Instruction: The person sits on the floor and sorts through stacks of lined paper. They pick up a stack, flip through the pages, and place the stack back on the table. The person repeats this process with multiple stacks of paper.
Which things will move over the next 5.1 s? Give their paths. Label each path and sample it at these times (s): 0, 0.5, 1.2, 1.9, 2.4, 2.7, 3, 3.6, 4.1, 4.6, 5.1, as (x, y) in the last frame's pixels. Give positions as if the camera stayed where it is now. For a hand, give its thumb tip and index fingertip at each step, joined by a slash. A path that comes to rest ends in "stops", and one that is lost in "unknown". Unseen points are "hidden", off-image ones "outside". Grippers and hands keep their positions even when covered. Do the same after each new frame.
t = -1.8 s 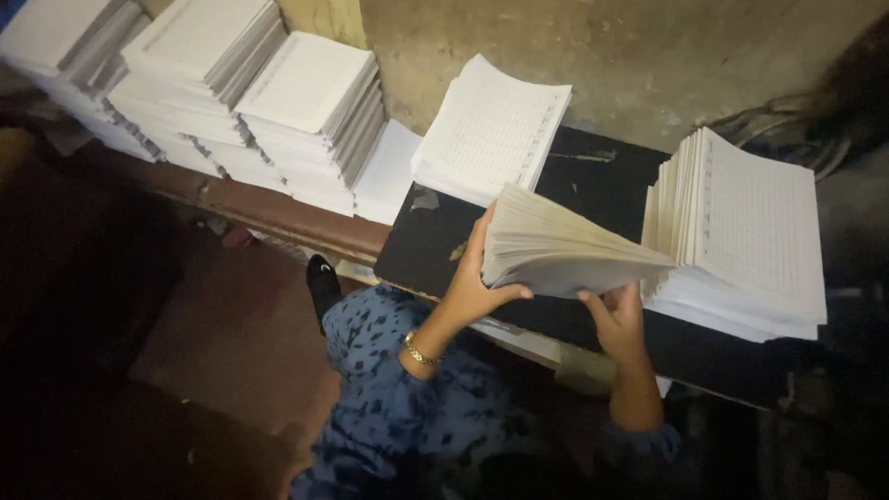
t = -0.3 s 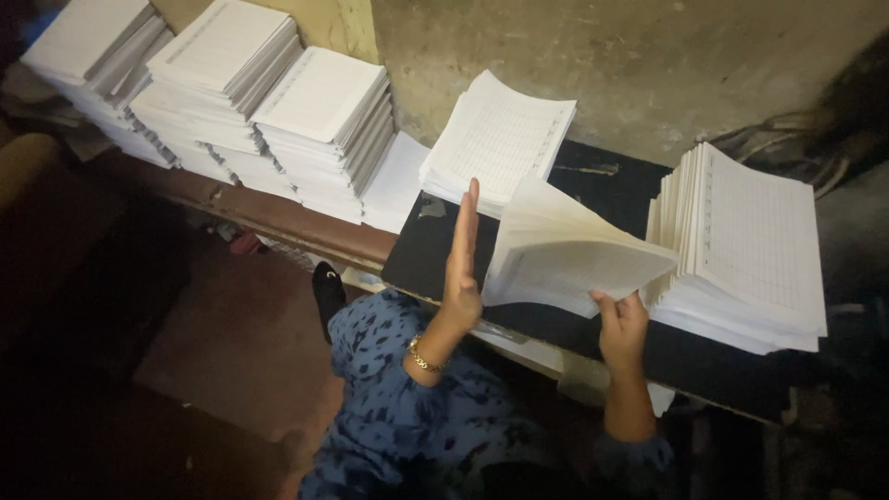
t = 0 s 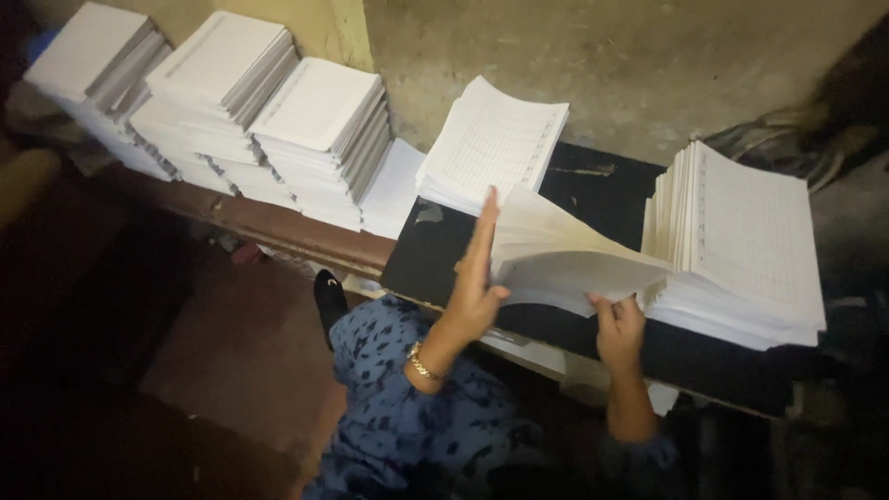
bundle of lined paper: (569, 261) (573, 263) (570, 314) (556, 423) (560, 451) (546, 456) (536, 459) (508, 439) (507, 441) (514, 433) (488, 418)
left hand: (506, 302)/(497, 201) (500, 275)/(493, 219) (508, 327)/(505, 317) (527, 429)/(527, 429) (546, 448)/(547, 446) (534, 454)/(537, 450) (518, 444)/(514, 446) (499, 425)/(490, 428) (505, 422)/(505, 418) (502, 427)/(507, 424) (448, 426)/(447, 418)
right hand: (596, 297)/(600, 285) (595, 294)/(596, 287) (595, 345)/(597, 332) (549, 450)/(548, 409) (584, 450)/(564, 432) (561, 454)/(556, 443) (559, 451)/(546, 442) (538, 442)/(533, 420) (531, 439)/(525, 438) (553, 427)/(544, 422) (539, 414)/(518, 404)

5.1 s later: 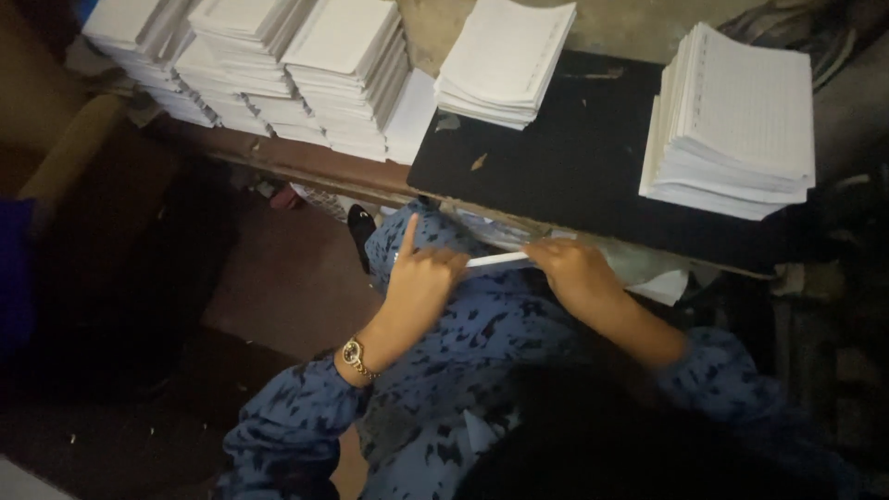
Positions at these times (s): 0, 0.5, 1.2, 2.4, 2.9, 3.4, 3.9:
bundle of lined paper: (496, 261) (480, 264) (469, 264) (466, 257) (459, 265) (478, 265) (502, 264)
left hand: (463, 267)/(462, 261) (466, 260)/(466, 260) (450, 269)/(443, 264) (439, 263)/(439, 258) (431, 267)/(433, 267) (430, 271)/(432, 267) (482, 256)/(486, 261)
right hand: (538, 256)/(521, 251) (486, 272)/(482, 259) (486, 271)/(486, 260) (466, 253)/(459, 254) (461, 265)/(459, 268) (521, 259)/(520, 251) (521, 258)/(514, 253)

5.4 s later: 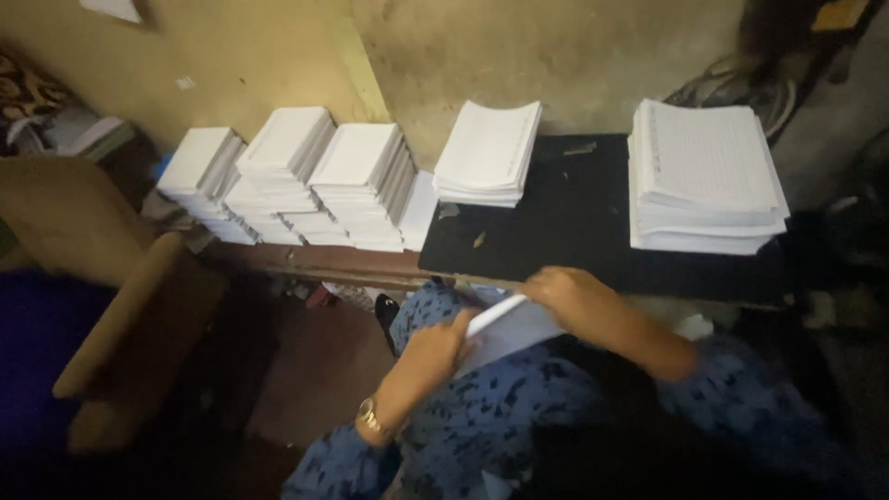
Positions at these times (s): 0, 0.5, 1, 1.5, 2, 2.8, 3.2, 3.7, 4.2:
bundle of lined paper: (503, 326) (509, 261) (545, 233) (525, 260) (499, 131) (495, 145) (485, 150) stops
bundle of lined paper: (708, 157) (708, 157) (708, 157) (708, 157) (708, 157) (708, 157) (708, 157) (608, 212) (540, 250)
left hand: (473, 343)/(477, 319) (468, 273)/(462, 253) (498, 251)/(493, 239) (436, 283)/(480, 285) (482, 292)/(493, 297) (481, 296)/(492, 301) (487, 297)/(494, 304) (484, 293)/(492, 289) (494, 293)/(506, 292)
right hand: (533, 301)/(524, 301) (547, 274)/(558, 251) (570, 259)/(578, 257) (551, 277)/(556, 260) (510, 155)/(515, 146) (503, 159)/(519, 144) (578, 170)/(624, 136) unknown

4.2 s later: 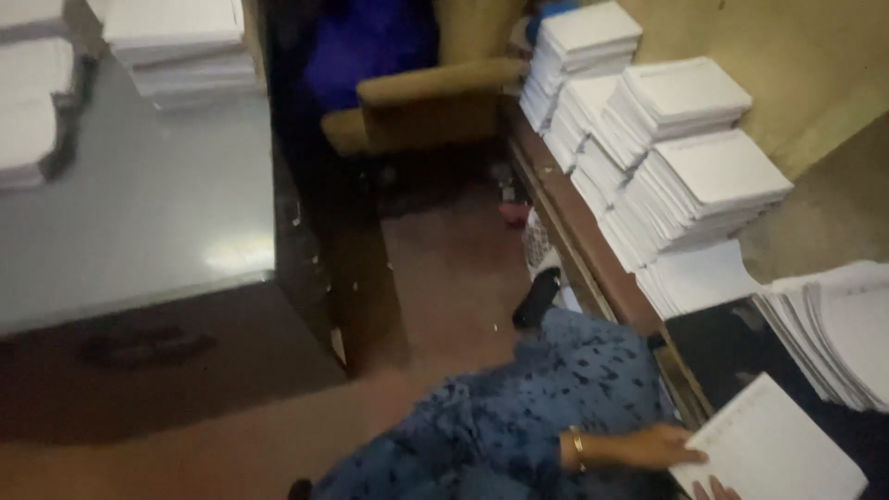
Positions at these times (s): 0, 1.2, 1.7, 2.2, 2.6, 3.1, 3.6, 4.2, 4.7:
bundle of lined paper: (771, 447) (757, 439) (766, 442) (755, 430) (757, 454) (767, 458) (742, 443) (762, 439) (745, 428)
left hand: (696, 428)/(701, 439) (715, 478)/(730, 419) (711, 450)/(728, 413) (714, 456)/(723, 413) (711, 467)/(723, 416) (741, 475)/(730, 414) (714, 455)/(707, 403) (696, 485)/(707, 407) (675, 459)/(701, 420)
right hand: (702, 473)/(710, 469) outside outside outside outside outside outside outside outside/(855, 499)

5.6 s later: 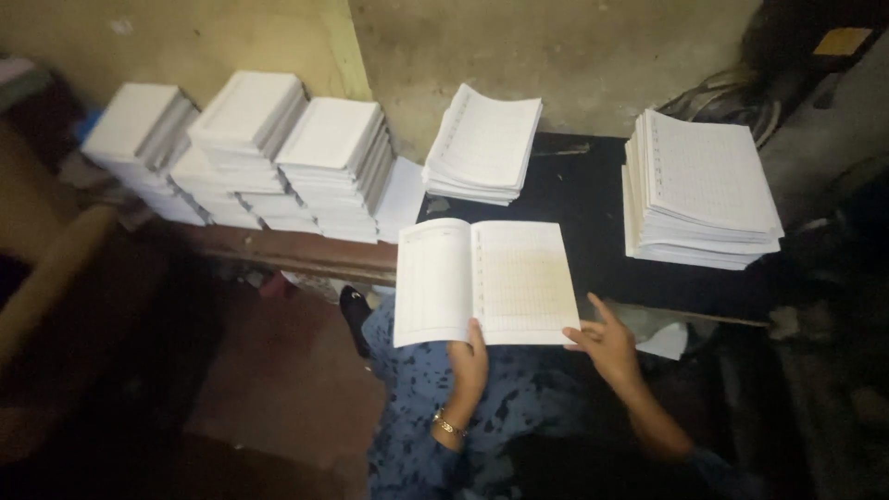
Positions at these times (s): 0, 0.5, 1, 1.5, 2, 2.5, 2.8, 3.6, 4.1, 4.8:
bundle of lined paper: (482, 283) (536, 281) (536, 295) (532, 229) (532, 249) (522, 282) (507, 285) (502, 276) stops
left hand: (475, 322)/(475, 318) (504, 335)/(498, 299) (501, 317)/(500, 298) (508, 249)/(482, 223) (501, 286)/(488, 266) (491, 306)/(479, 294) (474, 307)/(460, 292) (524, 345)/(505, 301) (520, 347)/(498, 298) (520, 341)/(492, 294)
right hand: (566, 330)/(590, 295) (569, 320)/(568, 296) (566, 334)/(561, 307) (583, 253)/(581, 243) (576, 292)/(588, 251) (572, 317)/(578, 279) (566, 299)/(552, 291) (550, 304)/(544, 297) (544, 305)/(533, 296) (530, 307)/(542, 282)

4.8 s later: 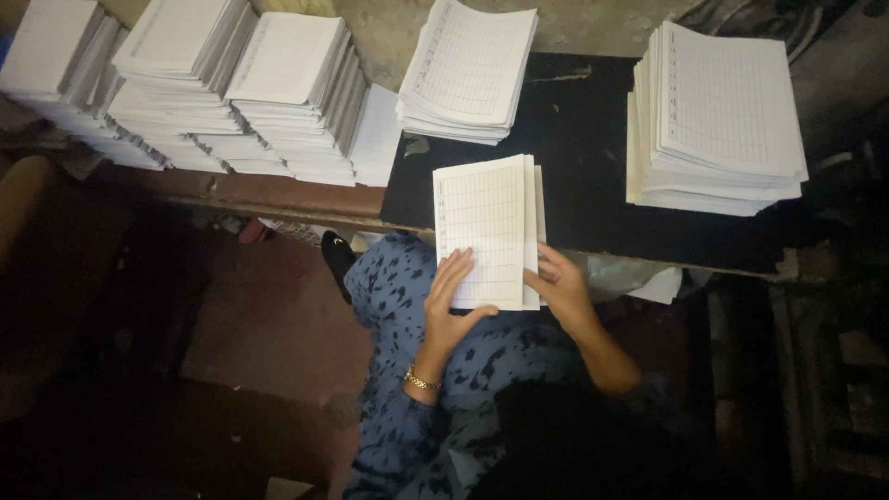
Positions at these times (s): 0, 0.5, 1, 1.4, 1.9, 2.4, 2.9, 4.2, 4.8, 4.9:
bundle of lined paper: (485, 233) (476, 238) (444, 239) (459, 228) (439, 225) stops
bundle of lined paper: hidden (509, 238) (564, 224) (620, 183) (503, 229) stops
left hand: (505, 311)/(474, 261) (447, 295)/(441, 265) (421, 287)/(418, 274) (432, 295)/(450, 276) (432, 298)/(392, 254) (503, 302)/(502, 265) (488, 274)/(484, 261) (466, 268)/(450, 258) (476, 277)/(446, 277) (479, 274)/(449, 274)
right hand: (516, 270)/(530, 240) (515, 263)/(533, 226) (598, 258)/(618, 212) (649, 239)/(668, 181) (528, 247)/(541, 213) (551, 244)/(549, 230) (541, 252)/(550, 217) stops

